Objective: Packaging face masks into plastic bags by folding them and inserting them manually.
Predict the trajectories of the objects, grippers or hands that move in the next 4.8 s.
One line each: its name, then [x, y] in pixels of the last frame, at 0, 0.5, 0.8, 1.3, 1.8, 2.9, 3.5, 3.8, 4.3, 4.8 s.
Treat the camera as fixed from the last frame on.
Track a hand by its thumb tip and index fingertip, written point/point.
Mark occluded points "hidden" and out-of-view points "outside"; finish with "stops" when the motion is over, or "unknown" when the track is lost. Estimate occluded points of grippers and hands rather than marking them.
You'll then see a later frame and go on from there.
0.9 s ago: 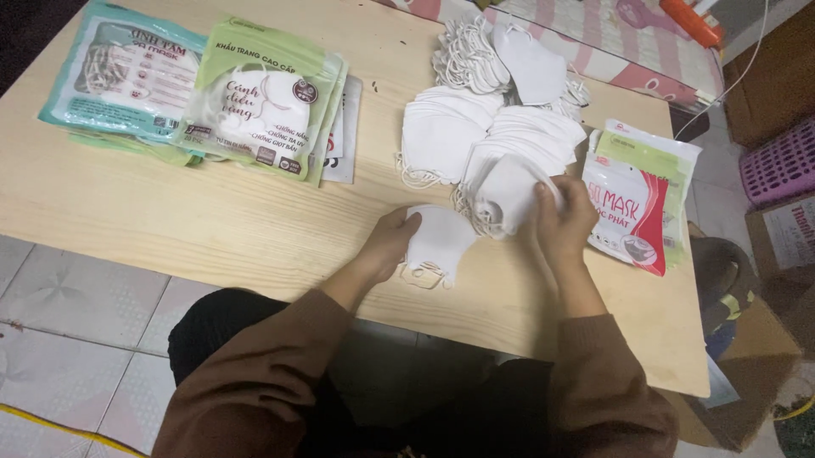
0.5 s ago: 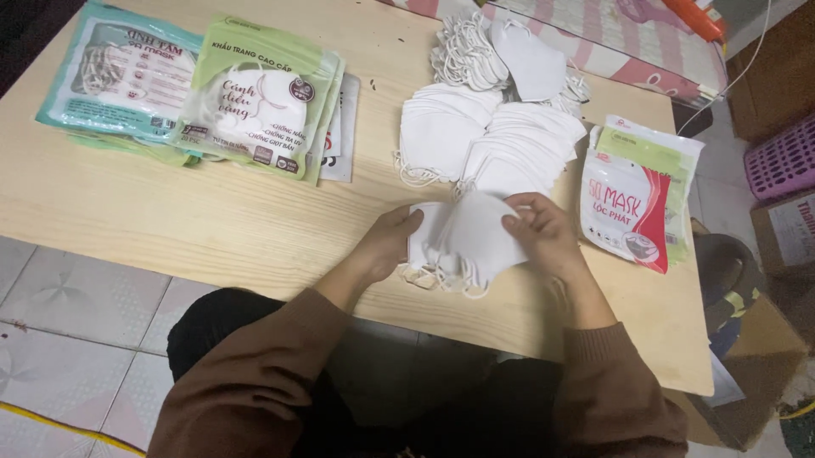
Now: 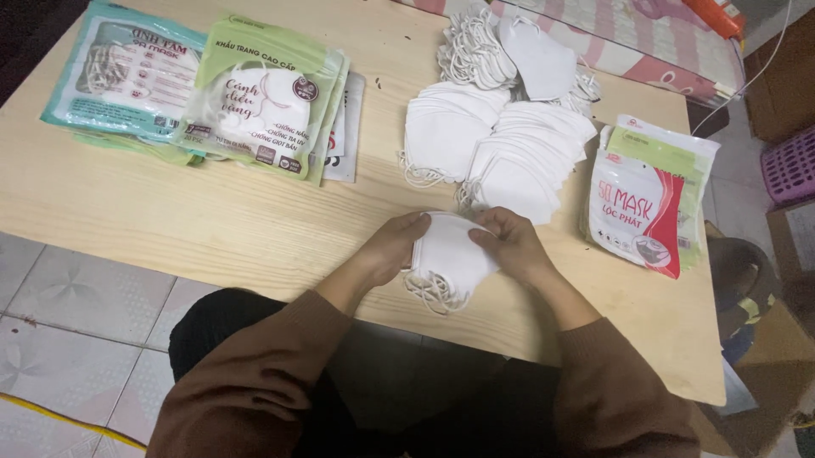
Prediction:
white folded face mask: [453, 254] [458, 246] [477, 241] [455, 248] [452, 245] hidden hidden hidden hidden hidden
white folded face mask: hidden hidden [517, 188] [517, 188] [511, 196] [450, 246] [456, 246] [456, 245] hidden hidden
white folded face mask: hidden hidden hidden hidden hidden [513, 193] [509, 194] [512, 198] [457, 249] [456, 248]
right hand: [474, 234]/[475, 225] [487, 217]/[484, 212] [504, 220]/[503, 213] [481, 217]/[483, 212] [523, 213]/[544, 183] [461, 240]/[466, 231] [522, 213]/[544, 185] [542, 193]/[546, 192] [475, 233]/[480, 229] [505, 209]/[513, 193]

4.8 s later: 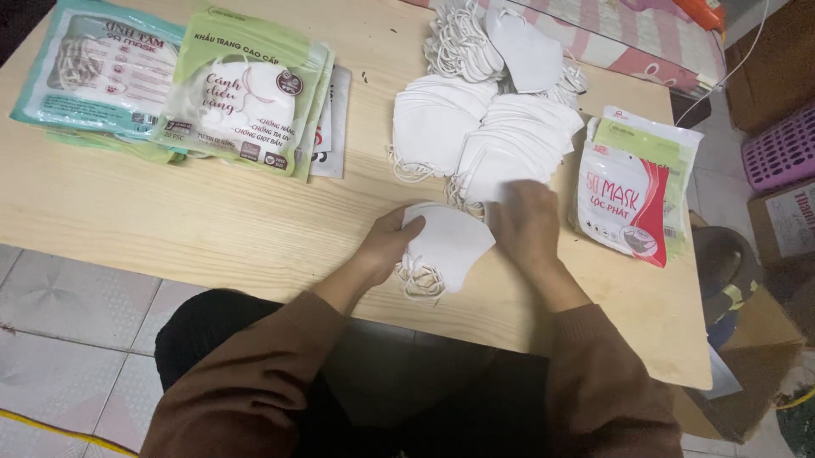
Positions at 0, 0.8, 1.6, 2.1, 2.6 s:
white folded face mask: [500, 178] [501, 185] [513, 187] [462, 240] [450, 241]
right hand: [497, 202]/[505, 186] [512, 203]/[535, 174] [534, 184]/[549, 183] [472, 220]/[482, 211] [493, 202]/[495, 192]

